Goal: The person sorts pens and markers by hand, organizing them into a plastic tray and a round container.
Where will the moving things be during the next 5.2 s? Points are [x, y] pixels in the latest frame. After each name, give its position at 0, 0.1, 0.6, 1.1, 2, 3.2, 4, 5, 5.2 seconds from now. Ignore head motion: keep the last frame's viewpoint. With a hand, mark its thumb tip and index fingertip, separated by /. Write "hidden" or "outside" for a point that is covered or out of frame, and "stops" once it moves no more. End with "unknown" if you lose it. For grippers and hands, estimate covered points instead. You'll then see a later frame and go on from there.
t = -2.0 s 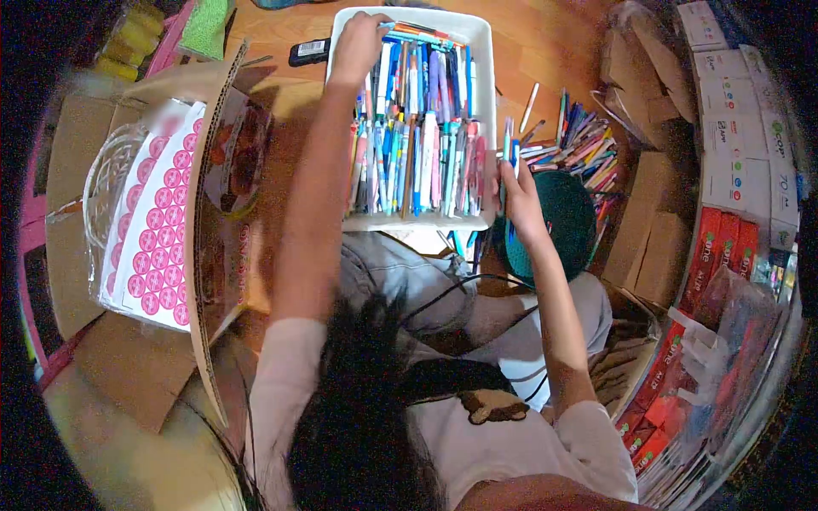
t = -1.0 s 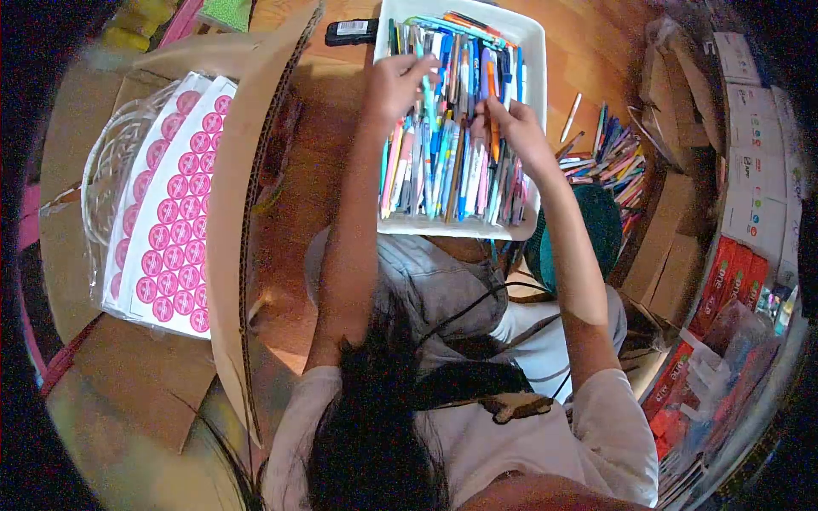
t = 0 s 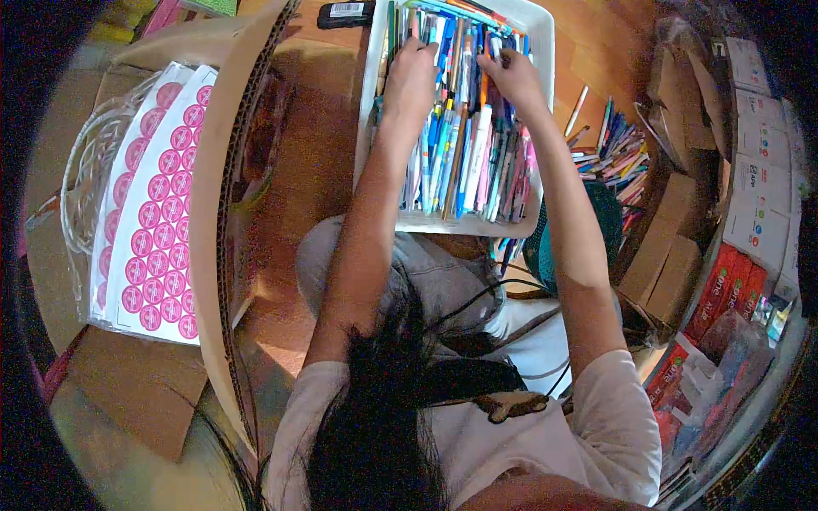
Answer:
bunch of yellow pens: hidden hidden hidden hidden hidden [567, 221] [556, 245] stops
bunch of pink and purple pens: hidden hidden hidden hidden hidden [654, 179] [649, 153] [626, 277] [635, 281]
left hand: [435, 67]/[435, 44] [436, 67]/[437, 45] [461, 70]/[459, 56] [484, 82]/[481, 62] [483, 81]/[484, 76] [581, 176]/[578, 164] [622, 153]/[618, 128] [587, 234]/[600, 228] [637, 194]/[636, 172]
right hand: [477, 59]/[493, 65] [467, 58]/[494, 58] [481, 37]/[501, 56] [507, 41]/[520, 50] [616, 141]/[631, 155] [575, 251]/[592, 236] [620, 251]/[631, 247] [631, 260]/[632, 251] [634, 258]/[635, 251]

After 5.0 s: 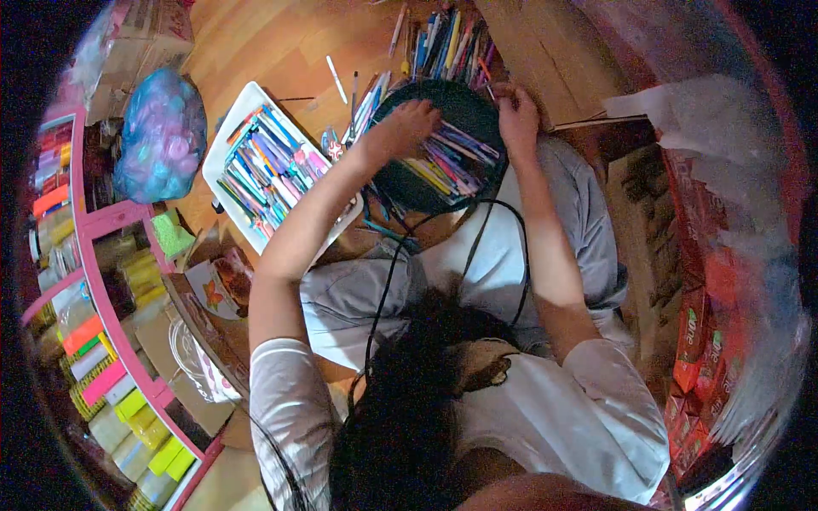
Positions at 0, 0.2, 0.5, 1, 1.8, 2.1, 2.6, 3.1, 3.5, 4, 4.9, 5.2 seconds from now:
handful of assorted pens: [447, 46] [447, 46] [448, 40] [450, 40] [448, 128] [436, 121] stops
pale yellow highlighter: hidden hidden hidden hidden hidden hidden hidden hidden hidden [440, 174] [327, 187] [326, 191]
left hand: [427, 137]/[435, 118] [433, 50]/[419, 36] [459, 45]/[429, 30] [438, 55]/[433, 48] [434, 162]/[459, 130] unknown
right hand: [505, 96]/[497, 88] [499, 92]/[496, 86] [497, 93]/[497, 89] [496, 93]/[492, 88] [514, 99]/[509, 92] [507, 98]/[501, 96] [444, 149]/[456, 132] [456, 149]/[460, 134] [448, 156]/[452, 139] [448, 157]/[455, 142] stops

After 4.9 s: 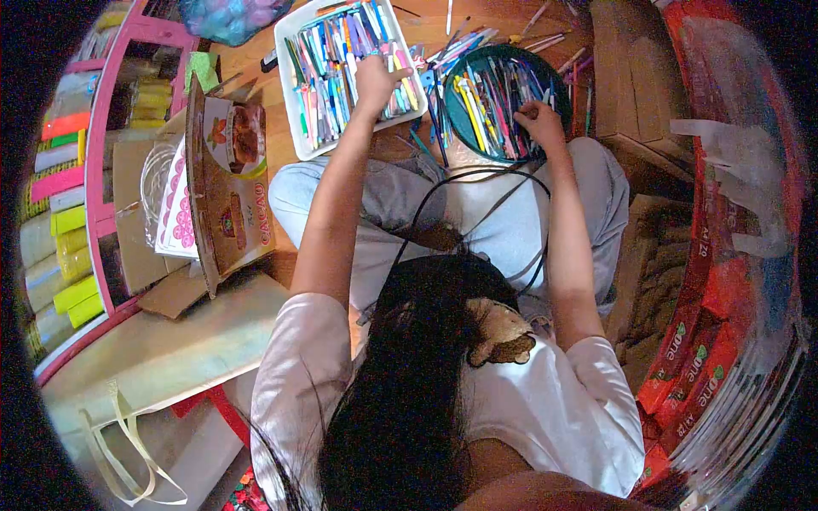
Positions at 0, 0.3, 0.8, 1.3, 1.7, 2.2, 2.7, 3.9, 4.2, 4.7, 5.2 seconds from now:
black pen: hidden hidden hidden hidden [501, 117] [386, 81] [377, 83] stops
left hand: [413, 73]/[390, 80] [409, 68]/[389, 77] [393, 81]/[376, 73] [502, 97]/[487, 94] [517, 106]/[500, 99] [413, 68]/[399, 82] [381, 86]/[360, 89] [487, 111]/[477, 112] [482, 113]/[474, 109] [491, 109]/[475, 109] [478, 135]/[466, 132]
right hand: [515, 116]/[524, 112] [515, 117]/[525, 112] [513, 115]/[523, 110] [514, 116]/[523, 115] [517, 106]/[528, 104] [519, 103]/[526, 102] [520, 102]/[526, 104] [512, 107]/[520, 107] [512, 109]/[518, 106] [514, 101]/[522, 100] [478, 106]/[480, 110]

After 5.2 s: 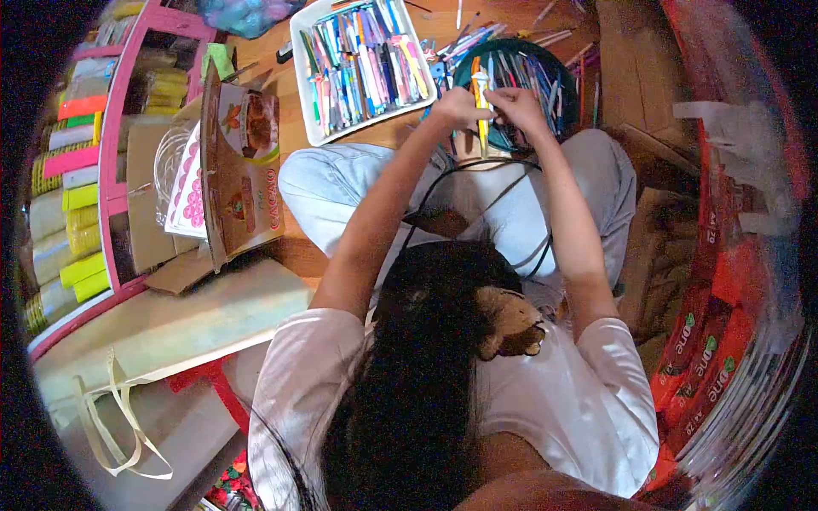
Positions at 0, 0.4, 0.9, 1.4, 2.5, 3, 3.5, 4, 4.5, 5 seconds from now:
bunch of yellow pens: [482, 112] [446, 96] [384, 11] [392, 13] stops
white and light blue pen: hidden [493, 92] [500, 78] [495, 58] [378, 19] hidden hidden hidden hidden hidden
teal pen: hidden hidden hidden hidden hidden hidden hidden [481, 85] [500, 63] [379, 10]
bunch of pink and blue pens: hidden hidden hidden hidden hidden hidden hidden [516, 105] [524, 109] [527, 93]
left hand: [486, 124]/[475, 121] [453, 112]/[440, 103] [395, 9]/[375, 18] [394, 11]/[373, 22] [380, 16]/[368, 21] [382, 11]/[368, 17] [437, 67]/[434, 70] [459, 82]/[459, 85] [510, 65]/[507, 72] outside/[371, 6]
right hand: [486, 94]/[488, 99] [487, 96]/[486, 102] [495, 83]/[493, 89] [489, 64]/[489, 73] [385, 15]/[390, 13] [530, 78]/[549, 78] [512, 96]/[530, 96] [511, 93]/[512, 100] [513, 96]/[516, 102] [524, 101]/[527, 106]

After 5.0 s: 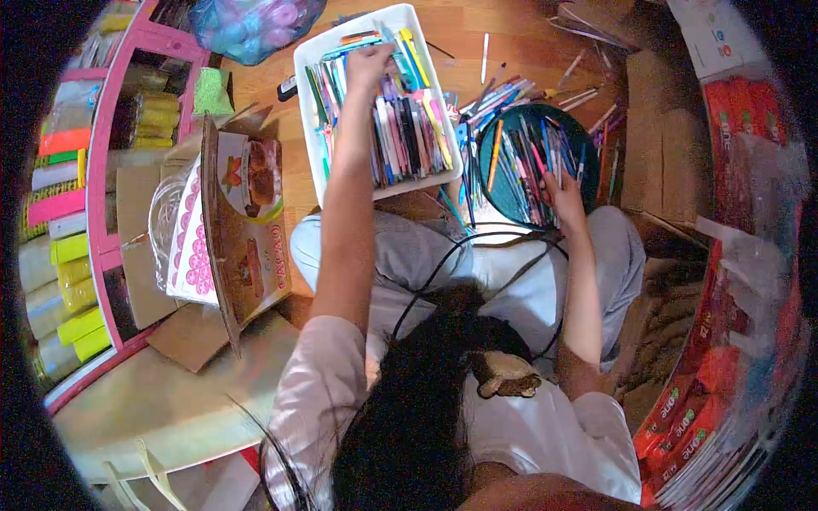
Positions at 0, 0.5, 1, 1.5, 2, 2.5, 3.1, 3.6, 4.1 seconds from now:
teal pen: [404, 61] [386, 74] [386, 79] [386, 79] [386, 79] [386, 79] hidden hidden hidden
bunch of pink and blue pens: [550, 164] [549, 158] [446, 153] [358, 34] [334, 49] [327, 53] [339, 48] [339, 48] hidden
left hand: [392, 46]/[394, 52] [388, 59]/[377, 70] [441, 141]/[439, 150] [345, 89]/[348, 87] [341, 88]/[345, 87] [343, 87]/[349, 85] [342, 83]/[347, 81] [351, 86]/[356, 83] [380, 90]/[386, 86]
right hand: [546, 174]/[547, 175] [546, 166]/[544, 172] [443, 161]/[442, 169] [375, 38]/[381, 37] [351, 37]/[344, 33] [343, 42]/[340, 36] [509, 64]/[515, 49] [517, 177]/[536, 174] [517, 174]/[518, 178]

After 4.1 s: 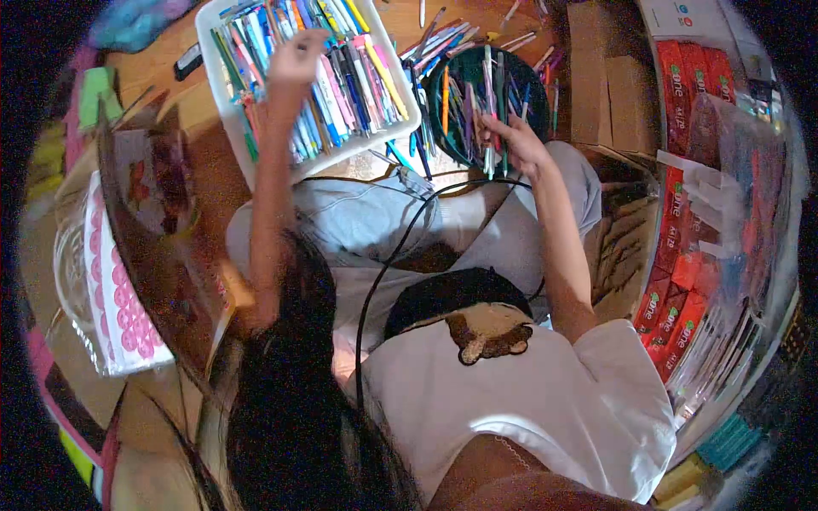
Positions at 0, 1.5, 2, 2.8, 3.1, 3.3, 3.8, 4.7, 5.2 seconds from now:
bunch of black and white pens: [491, 112] [432, 149] [437, 145] [430, 143] [431, 140] [432, 141] [434, 143] [412, 125] [413, 128]
pink pen with decorative topper: [476, 118] [280, 129] [265, 128] [314, 112] [269, 125] [271, 129] [289, 146] stops
left hand: [322, 36]/[325, 32] [299, 118]/[268, 129] [288, 123]/[272, 123] [307, 81]/[308, 90] [297, 110]/[279, 105] [286, 114]/[273, 110] [330, 107]/[323, 102] [247, 131]/[238, 131] [406, 123]/[397, 127]
right hand: [485, 118]/[481, 122] [420, 151]/[419, 164] [426, 147]/[425, 163] [425, 146]/[410, 156] [421, 141]/[414, 153] [425, 143]/[416, 155] [426, 142]/[418, 155] [413, 144]/[402, 153] [413, 149]/[398, 155]

